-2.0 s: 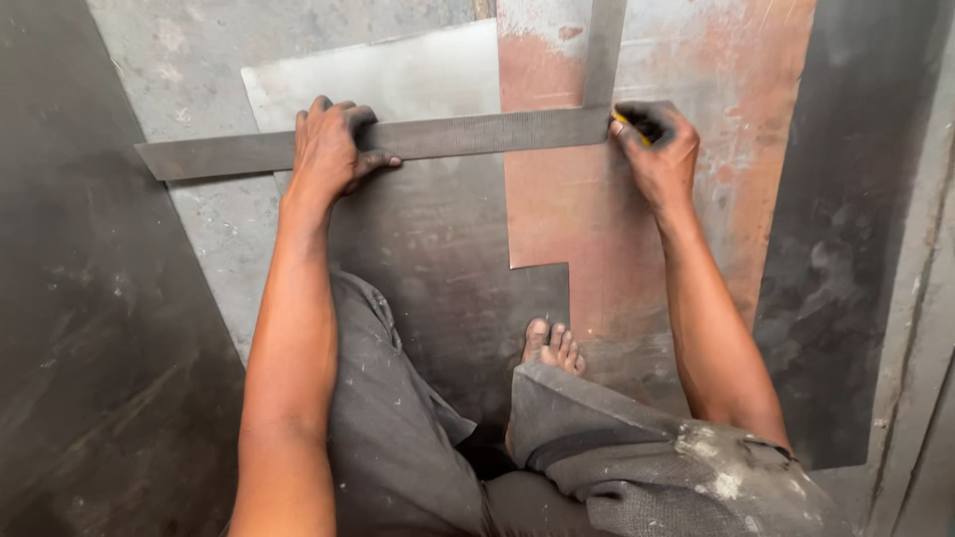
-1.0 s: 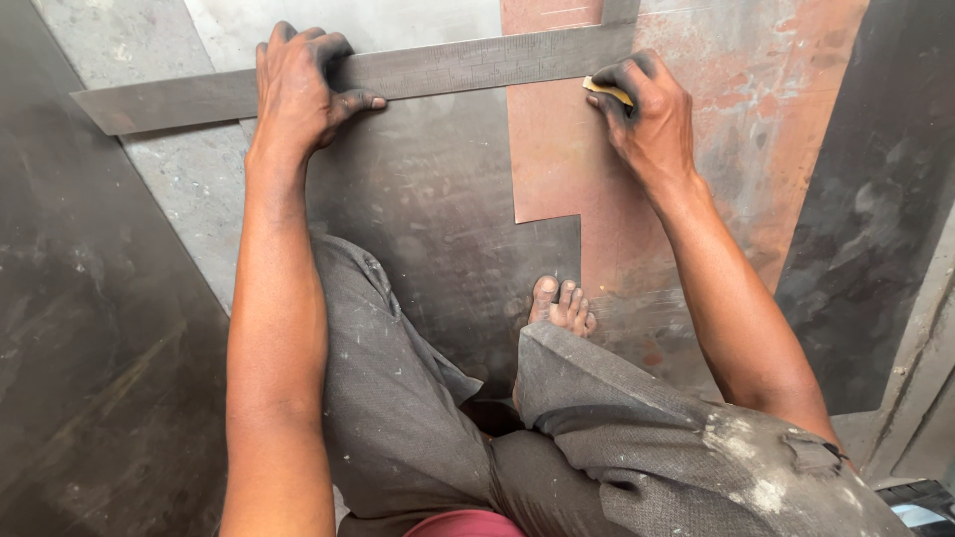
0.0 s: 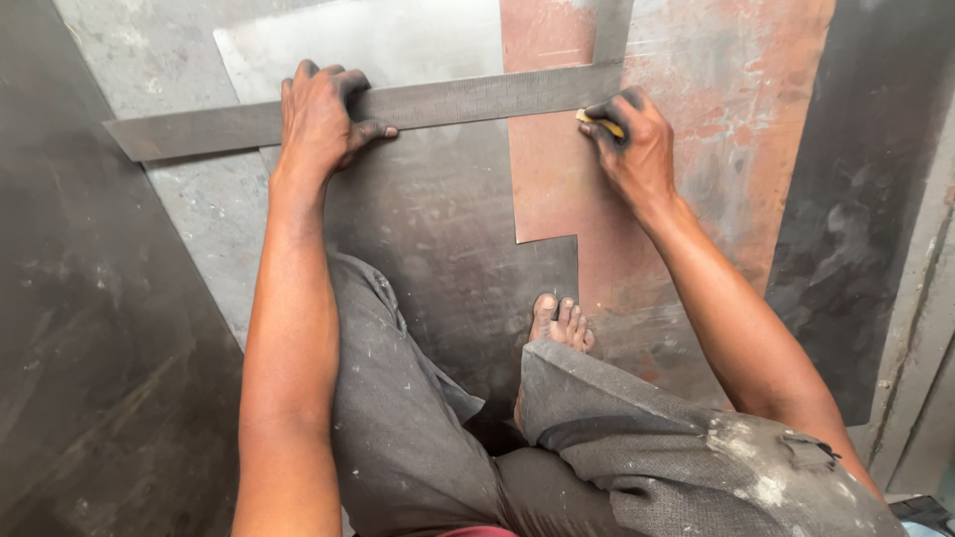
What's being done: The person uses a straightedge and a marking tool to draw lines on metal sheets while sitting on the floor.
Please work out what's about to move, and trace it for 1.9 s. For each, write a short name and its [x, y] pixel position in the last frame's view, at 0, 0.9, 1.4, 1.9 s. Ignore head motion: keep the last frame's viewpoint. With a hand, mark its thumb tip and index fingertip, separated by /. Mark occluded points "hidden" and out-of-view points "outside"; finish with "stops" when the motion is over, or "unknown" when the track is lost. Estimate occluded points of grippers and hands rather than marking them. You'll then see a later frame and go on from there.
yellow marking tool: [601, 124] [624, 139] [587, 124] hidden
right hand: [584, 126]/[594, 114] [608, 140]/[616, 126] [574, 130]/[582, 113] [587, 128]/[585, 117]

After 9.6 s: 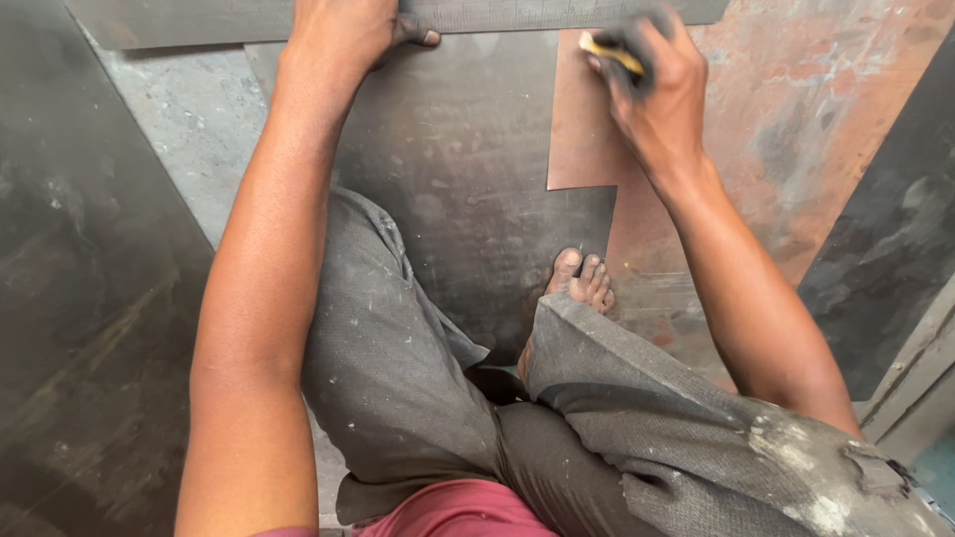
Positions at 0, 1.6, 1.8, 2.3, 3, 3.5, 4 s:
steel L-shaped ruler: hidden hidden [480, 19] outside outside outside outside
yellow marking tool: [612, 54] [569, 214] [629, 248] hidden hidden hidden hidden
long rusty notched metal sheet: [724, 172] [724, 172] [724, 172] outside outside [260, 57] [717, 197]
right hand: [599, 62]/[607, 42] [570, 200]/[577, 182] [638, 238]/[666, 215] [678, 65]/[730, 40] [664, 29]/[708, 6] [468, 9]/outside [864, 306]/[900, 317]

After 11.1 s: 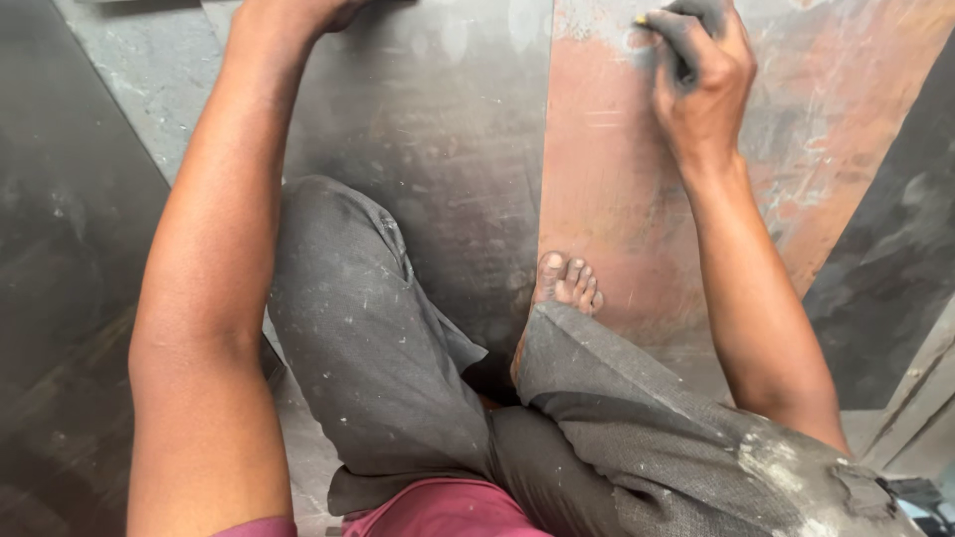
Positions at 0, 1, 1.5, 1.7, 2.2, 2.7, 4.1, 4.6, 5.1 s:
yellow marking tool: [643, 21] [629, 93] [639, 9] [647, 7] [633, 3] outside outside [631, 2] [624, 10]
right hand: [668, 42]/[663, 21] [609, 119]/[613, 102] [625, 13]/outside [631, 7]/outside [620, 14]/outside [615, 9]/outside outside [623, 12]/outside [622, 40]/[622, 37]

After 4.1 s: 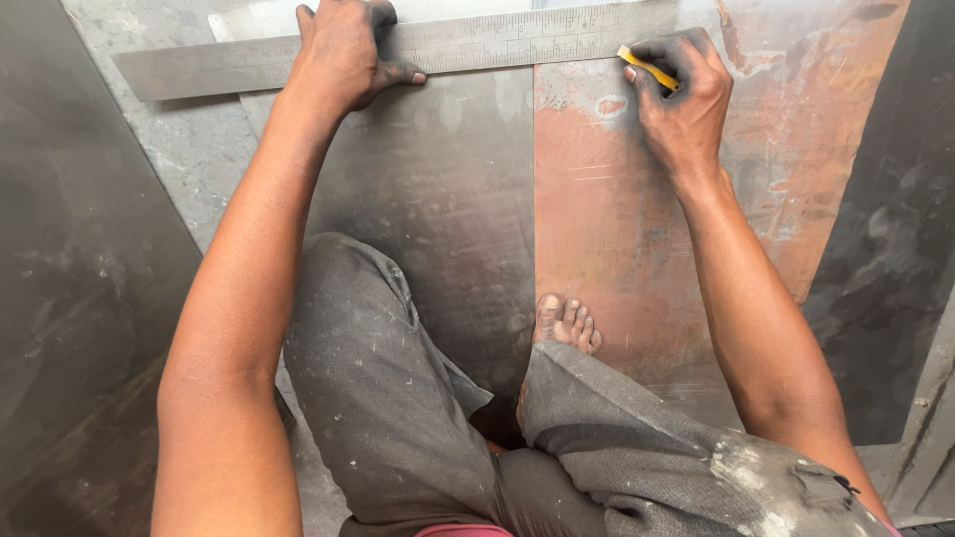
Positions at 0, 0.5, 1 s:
yellow marking tool: [648, 69] [602, 74] [599, 79]
right hand: [635, 70]/[639, 54] [596, 82]/[596, 63] [599, 103]/[599, 101]

